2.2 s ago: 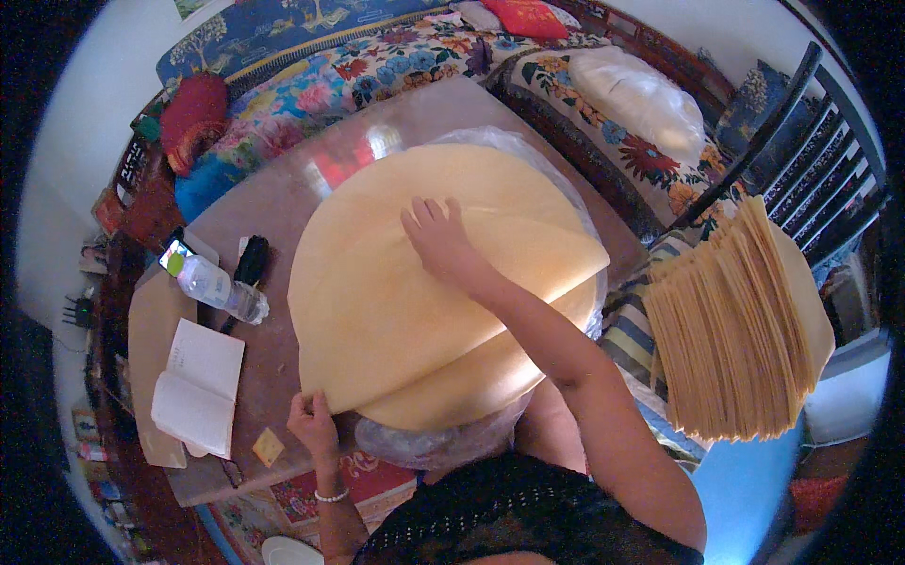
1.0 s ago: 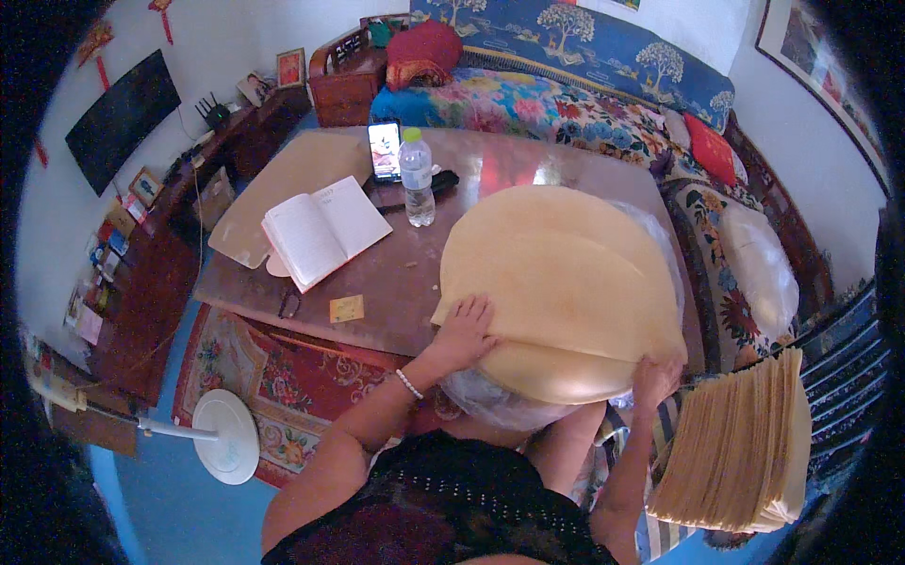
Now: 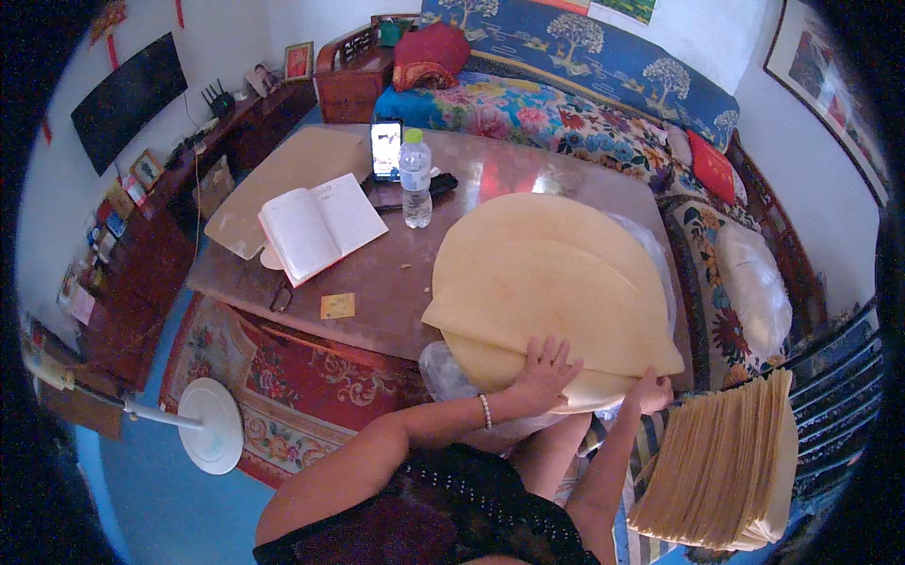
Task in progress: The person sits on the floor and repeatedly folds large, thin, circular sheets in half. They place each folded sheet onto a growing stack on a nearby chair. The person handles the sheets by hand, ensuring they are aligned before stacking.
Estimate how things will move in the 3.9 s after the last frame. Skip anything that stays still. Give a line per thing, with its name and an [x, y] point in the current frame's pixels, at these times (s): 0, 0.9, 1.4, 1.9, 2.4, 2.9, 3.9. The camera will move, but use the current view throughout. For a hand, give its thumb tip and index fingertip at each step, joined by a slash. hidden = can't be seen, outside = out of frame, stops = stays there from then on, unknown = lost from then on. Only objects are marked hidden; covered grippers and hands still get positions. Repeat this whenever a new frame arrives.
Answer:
large thin round yellow sheet: [552, 305] [553, 315] [546, 312] [538, 314] [541, 310] [543, 319] [818, 374]
left hand: [563, 401]/[579, 360] [569, 416]/[581, 388] [561, 416]/[577, 391] [504, 424]/[510, 413] [504, 363]/[497, 318] [530, 385]/[528, 337] [746, 320]/[775, 313]
right hand: [653, 367]/[660, 377] [501, 342]/[503, 334] [486, 352]/[488, 344] [481, 355]/[484, 347] [536, 332]/[537, 312] [570, 293]/[589, 277] [836, 407]/[837, 396]

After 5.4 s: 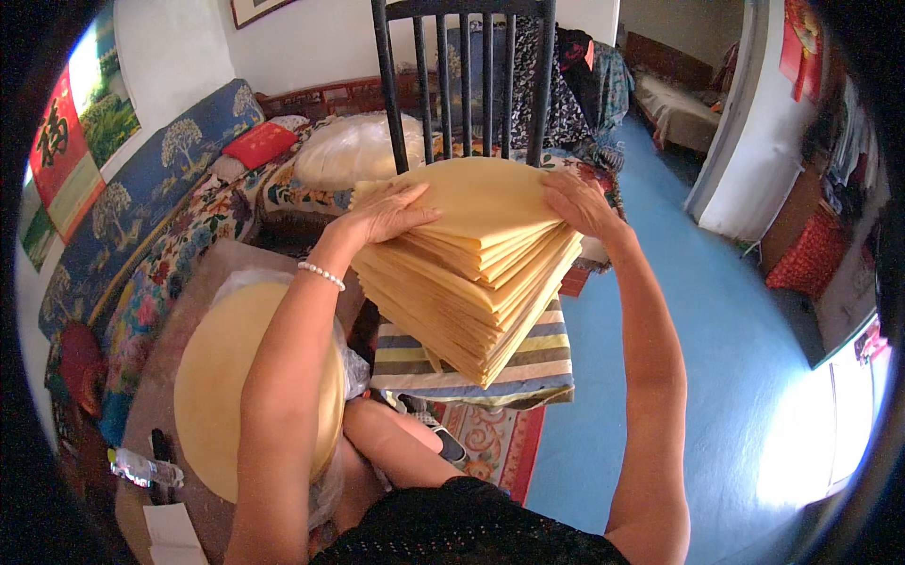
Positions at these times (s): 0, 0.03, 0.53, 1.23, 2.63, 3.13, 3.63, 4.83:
large thin round yellow sheet: [226, 381] [226, 381] [226, 381] [226, 381] [226, 381] [183, 450] [159, 404] [142, 406]
left hand: [439, 214]/[420, 184] [439, 218]/[420, 185] [443, 221]/[419, 188] [289, 391]/[275, 373] [316, 481]/[295, 462] [248, 456]/[246, 450] [166, 395]/[168, 398] [228, 495]/[219, 483]
right hand: [550, 198]/[546, 180] [550, 199]/[547, 181] [505, 217]/[494, 183] [384, 434]/[374, 422] [333, 415]/[337, 419] [308, 366]/[304, 340] [256, 289]/[250, 286] [322, 370]/[295, 367]

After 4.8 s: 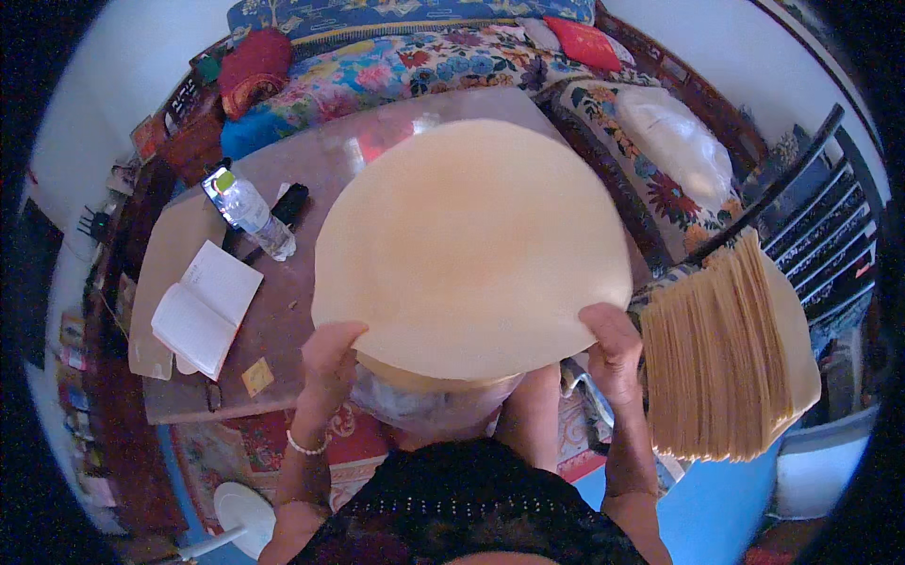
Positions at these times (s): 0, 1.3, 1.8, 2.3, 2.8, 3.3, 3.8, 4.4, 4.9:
large thin round yellow sheet: [471, 254] [458, 238] [461, 238] [460, 244] [471, 259] [475, 254] [478, 260] [469, 265] [478, 267]
left hand: [352, 340]/[358, 325] [428, 276]/[409, 247] [411, 276]/[394, 250] [493, 322]/[478, 275] [538, 360]/[527, 308] [530, 338]/[526, 332] [484, 393]/[496, 367] [452, 307]/[432, 269] [466, 320]/[449, 276]
right hand: [600, 336]/[586, 314] [564, 227]/[567, 224] [545, 300]/[542, 305] [569, 268]/[556, 279] [570, 252]/[568, 261] [425, 296]/[428, 294] [422, 306]/[425, 302] [485, 275]/[485, 247] [513, 234]/[528, 216]

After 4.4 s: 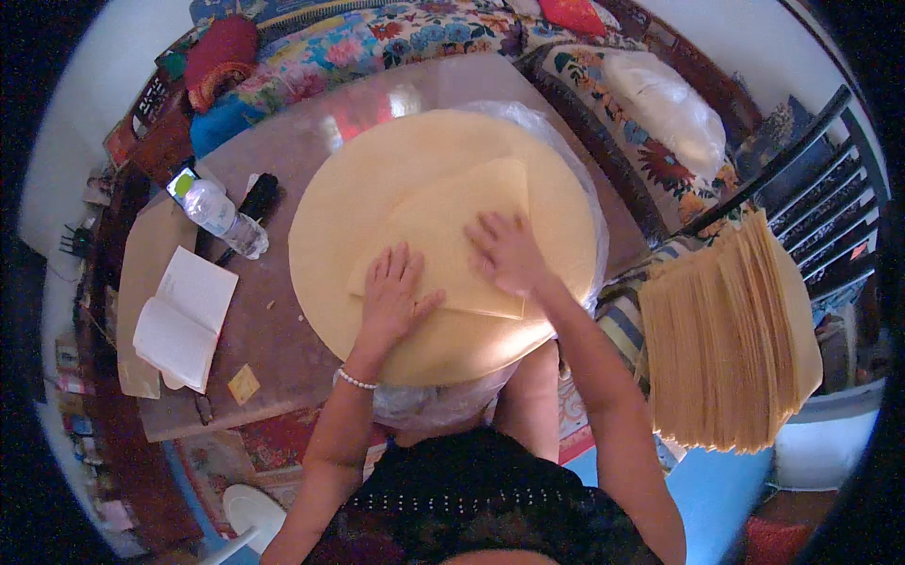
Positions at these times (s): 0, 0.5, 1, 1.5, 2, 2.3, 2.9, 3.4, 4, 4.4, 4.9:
large thin round yellow sheet: [455, 247] [463, 247] [518, 174] [838, 312] [792, 332] [800, 341] [783, 312] [797, 311] stops
left hand: [440, 294]/[415, 254] [456, 306]/[435, 260] [443, 279]/[448, 242] [828, 241]/[846, 255] [769, 270]/[786, 279] [807, 307]/[824, 292] [785, 378]/[785, 337] [467, 334]/[473, 305] [431, 378]/[442, 351] [432, 374]/[440, 354] [429, 377]/[430, 368]
right hand: [474, 258]/[472, 227] [502, 210]/[517, 189] [583, 178]/[594, 157] [854, 338]/[852, 346] [808, 377]/[814, 370] [837, 365]/[841, 364] [793, 352]/[798, 339] [565, 413]/[571, 395] [500, 365]/[497, 364] [502, 363]/[496, 366] [495, 374]/[493, 371]

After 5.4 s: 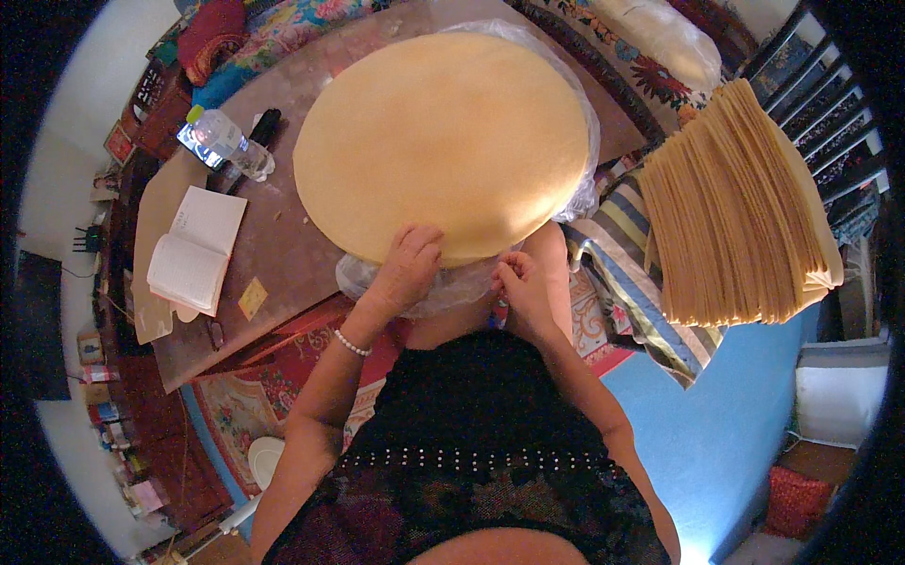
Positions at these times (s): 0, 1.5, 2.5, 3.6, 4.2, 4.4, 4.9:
large thin round yellow sheet: [441, 150] [390, 68] [441, 138] [442, 145] [449, 166] stops
left hand: [436, 260]/[436, 253] [306, 180]/[308, 178] [340, 241]/[344, 226] [338, 257]/[339, 247] [343, 291]/[345, 285] [335, 289]/[338, 280] [330, 178]/[327, 180]
right hand: [498, 265]/[497, 261] outside [583, 195]/[573, 185] [584, 217]/[577, 207] [597, 249]/[592, 240] [615, 245]/[604, 234] [569, 124]/[576, 128]

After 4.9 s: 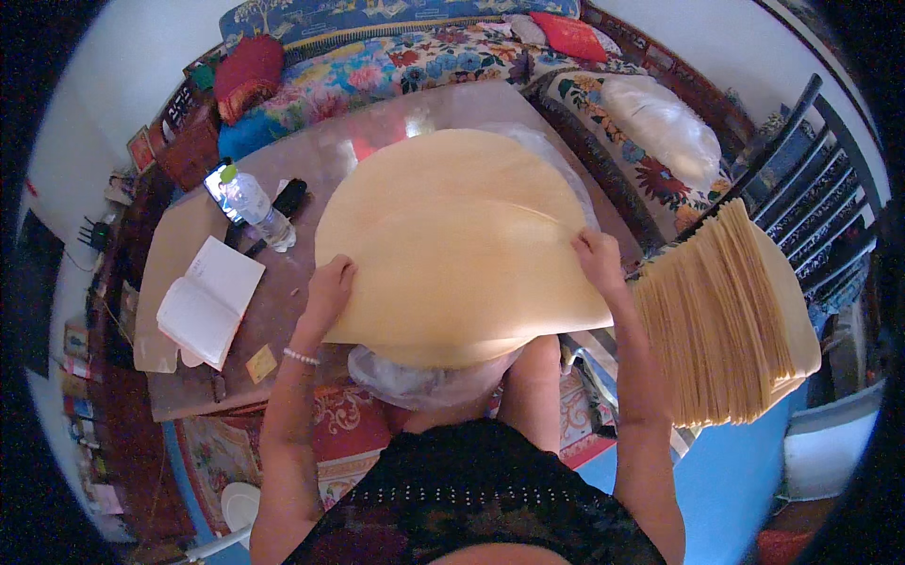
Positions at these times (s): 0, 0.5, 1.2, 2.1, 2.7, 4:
large thin round yellow sheet: [464, 271] [467, 265] [478, 271] [445, 252] [439, 256] [444, 268]
left hand: [352, 266]/[349, 267] [372, 241]/[365, 244] [425, 312]/[409, 281] [515, 332]/[505, 294] [507, 348]/[504, 323] [452, 323]/[420, 279]
right hand: [577, 242]/[582, 245] [564, 233]/[567, 236] [564, 314]/[578, 289] [497, 251]/[507, 253] [415, 314]/[426, 306] [486, 218]/[501, 186]

